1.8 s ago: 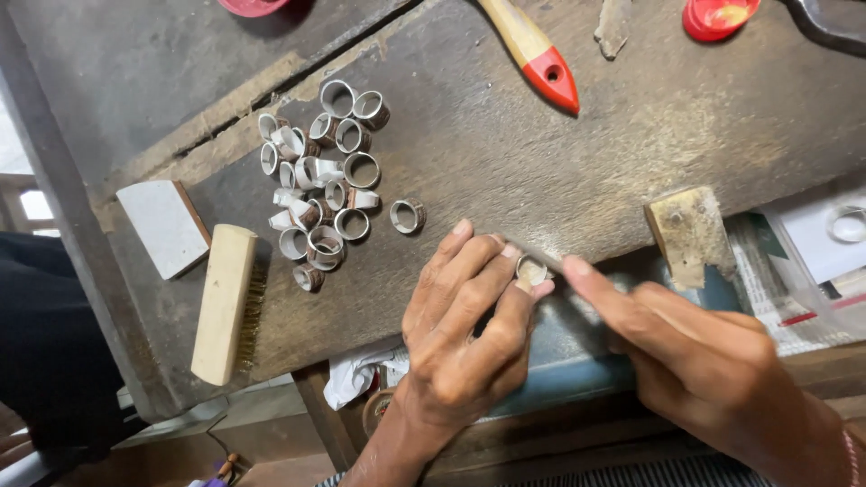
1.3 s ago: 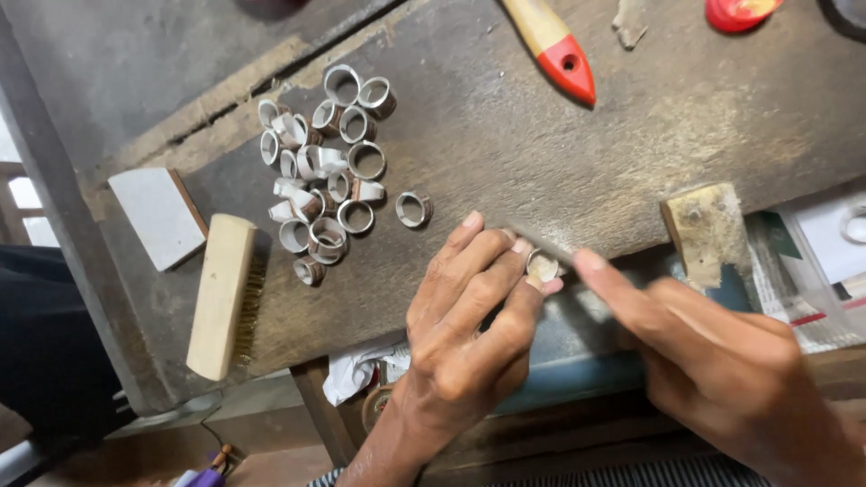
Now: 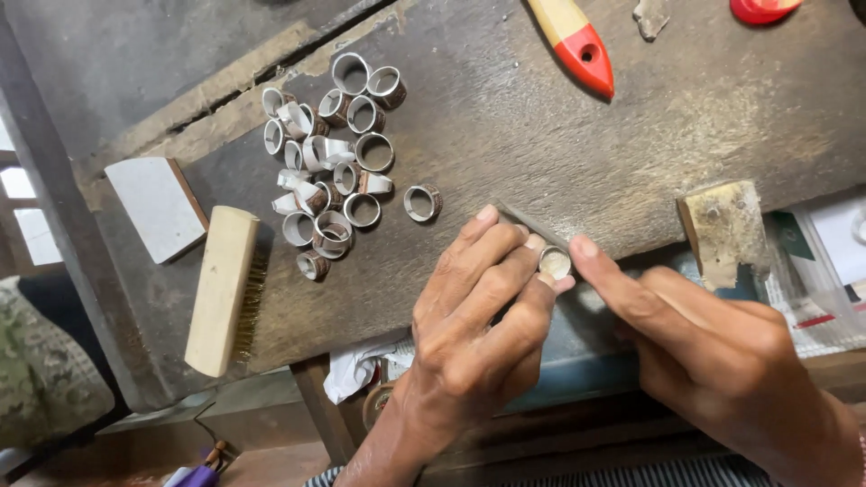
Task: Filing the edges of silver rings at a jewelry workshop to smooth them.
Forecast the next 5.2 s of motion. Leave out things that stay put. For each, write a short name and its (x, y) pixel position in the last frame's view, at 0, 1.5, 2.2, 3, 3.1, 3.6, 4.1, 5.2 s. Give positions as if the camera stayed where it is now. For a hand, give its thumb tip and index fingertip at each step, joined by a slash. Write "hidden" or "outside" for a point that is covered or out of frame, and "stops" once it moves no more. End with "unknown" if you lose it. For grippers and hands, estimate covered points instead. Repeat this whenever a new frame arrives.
small metal file with red handle: (555, 239) (563, 248) (565, 250) (584, 254) (596, 279) (593, 275) (598, 255) (580, 271)
left hand: (540, 291)/(557, 280) (554, 284)/(555, 279) (536, 286)/(552, 282) (543, 289)/(549, 281) (558, 278)/(544, 285) (543, 291)/(553, 286) stops
right hand: (640, 307)/(584, 255) (639, 314)/(585, 268) (655, 312)/(590, 261) (662, 315)/(613, 267) (667, 341)/(627, 294) (667, 347)/(625, 294) (670, 314)/(628, 266) (663, 339)/(606, 295)

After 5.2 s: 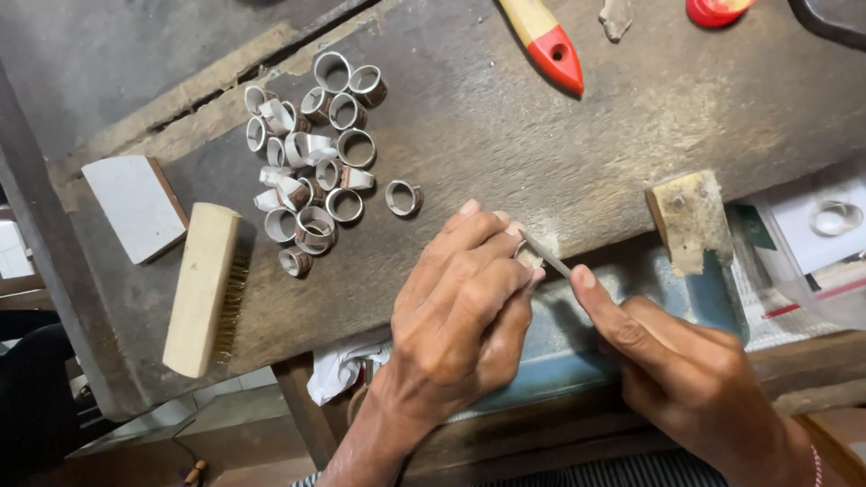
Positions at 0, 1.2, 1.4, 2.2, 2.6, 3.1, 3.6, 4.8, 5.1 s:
silver ring: (529, 254) (531, 255) (535, 255) (536, 258) (533, 254) (588, 308) (627, 330) stops
small metal file with red handle: (558, 264) (560, 268) (565, 275) (573, 275) (568, 257) (602, 274) (628, 296) (612, 294) (607, 292)
left hand: (525, 276)/(527, 270) (520, 274)/(533, 274) (520, 276)/(538, 275) (524, 283)/(536, 277) (529, 270)/(532, 268) (586, 333)/(574, 309) (628, 352)/(606, 314) (631, 346)/(610, 306) (633, 347)/(613, 306)
right hand: (637, 328)/(582, 285) (628, 331)/(581, 288) (636, 328)/(587, 291) (656, 336)/(594, 299) (615, 327)/(594, 276) (647, 314)/(628, 274) (645, 332)/(650, 313) (641, 327)/(637, 307) (640, 328)/(634, 306)

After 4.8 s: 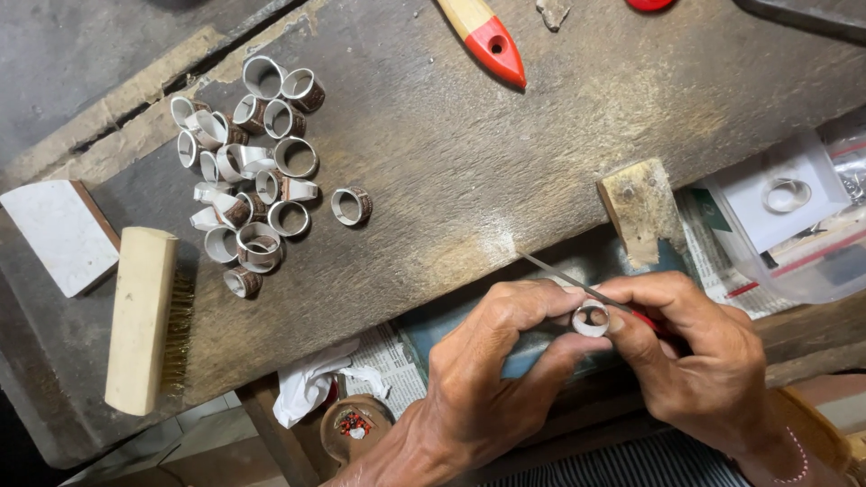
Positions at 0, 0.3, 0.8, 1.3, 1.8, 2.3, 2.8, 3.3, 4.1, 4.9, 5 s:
silver ring: (590, 319) (591, 320) (504, 270) (497, 269) (503, 256) (556, 240) (657, 144) (646, 158) (641, 157) (647, 154) (648, 152)
small metal file with red handle: (579, 285) (573, 284) (595, 278) (564, 249) (548, 254) (666, 252) (704, 205) (660, 208) (639, 212) stops
left hand: (595, 341)/(570, 301) (597, 342)/(573, 302) (482, 326)/(509, 289) (504, 282)/(491, 252) (497, 267)/(500, 252) (559, 254)/(550, 238) (668, 175)/(662, 112) (664, 182)/(651, 149) (644, 184)/(643, 187) (630, 174)/(660, 180) (638, 174)/(661, 182)
right hand: (609, 317)/(605, 297) (608, 319)/(601, 296) (618, 313)/(599, 278) (600, 318)/(591, 261) (594, 321)/(571, 264) (699, 320)/(677, 274) (768, 262)/(738, 218) (738, 258)/(694, 219) (733, 282)/(683, 223) (755, 277)/(677, 211) (772, 286)/(684, 218)

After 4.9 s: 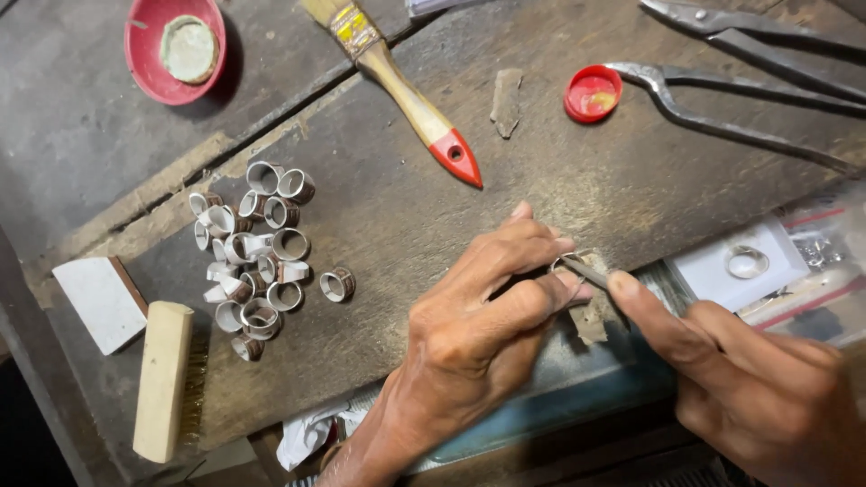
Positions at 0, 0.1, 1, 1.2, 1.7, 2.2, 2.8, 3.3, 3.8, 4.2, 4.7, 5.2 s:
small metal file with red handle: (594, 276) (597, 281) (604, 286) (593, 272) (604, 279) (614, 291) (611, 285) (609, 269) (610, 279) (613, 286) (607, 275) (613, 272)
left hand: (551, 288)/(580, 290) (556, 289)/(579, 292) (558, 292)/(573, 291) (555, 290)/(575, 292) (559, 285)/(569, 290) (560, 291)/(566, 293) (556, 289)/(570, 298) (559, 281)/(572, 295) (556, 284)/(565, 298) (556, 284)/(565, 299) (563, 290)/(572, 300) (565, 290)/(573, 300)
right hand: (703, 349)/(622, 292) (717, 358)/(628, 299) (729, 342)/(640, 297) (711, 333)/(623, 278) (725, 349)/(632, 283) (746, 340)/(652, 296) (737, 361)/(702, 321) (727, 334)/(633, 268) (740, 337)/(634, 290) (747, 340)/(643, 299) (722, 347)/(633, 287) (728, 332)/(638, 276)

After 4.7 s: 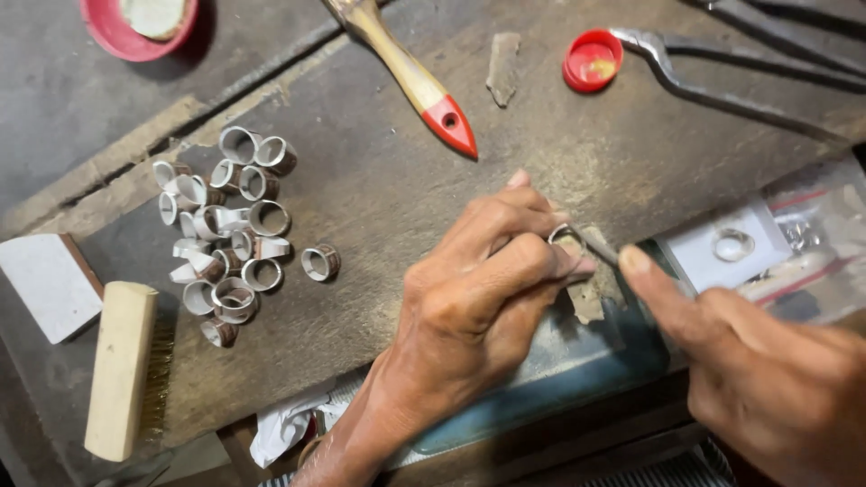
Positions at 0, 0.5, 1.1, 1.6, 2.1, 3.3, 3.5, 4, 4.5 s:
silver ring: (564, 239) (563, 242) (567, 238) (572, 245) (583, 257) (578, 247) (578, 247) (576, 251) (585, 264)
small metal file with red handle: (605, 253) (610, 250) (610, 253) (616, 253) (614, 251) (601, 258) (596, 248) (606, 260) (625, 287)
left hand: (571, 258)/(580, 268) (572, 259)/(581, 269) (585, 261)/(571, 263) (584, 273)/(571, 265) (597, 273)/(580, 242) (587, 265)/(571, 210) (590, 267)/(568, 207) (585, 279)/(569, 210) (598, 292)/(575, 219)
right hand: (720, 324)/(633, 262) (725, 309)/(638, 252) (658, 312)/(636, 263) (626, 314)/(639, 264) (626, 314)/(636, 263) (685, 323)/(629, 277) (672, 314)/(623, 261) (670, 329)/(634, 272) (663, 343)/(661, 296)

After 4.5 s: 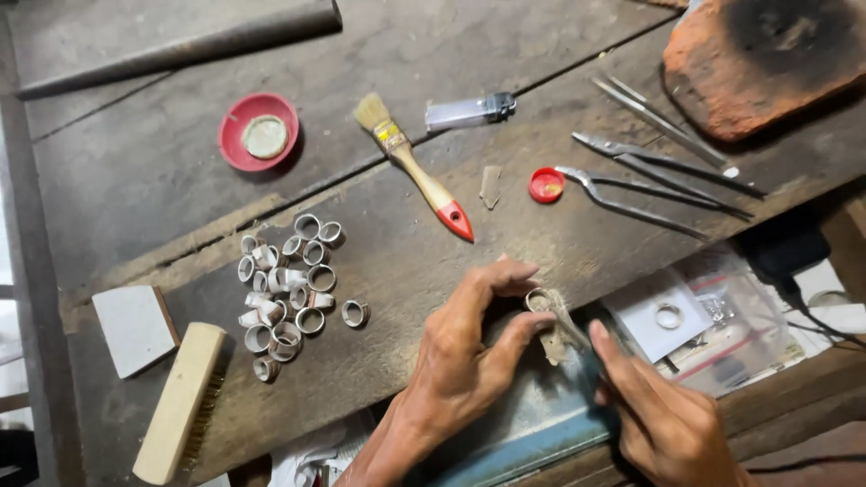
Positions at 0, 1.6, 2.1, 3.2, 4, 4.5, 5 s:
silver ring: (539, 300) (504, 429) (479, 409) (460, 361) (435, 349) (434, 340) (406, 341)
small metal file with red handle: (578, 331) (609, 360) (596, 360) (592, 367) stops
left hand: (548, 319)/(530, 271) (511, 457)/(512, 441) (493, 436)/(470, 389) (458, 383)/(466, 341) (442, 370)/(440, 334) (440, 348)/(425, 322) (400, 347)/(393, 329)
right hand: (611, 377)/(601, 335) (612, 370)/(607, 348) (598, 379)/(586, 356) (592, 376)/(586, 364) (589, 374)/(586, 370) (592, 373)/(584, 370) (589, 379)/(589, 375)

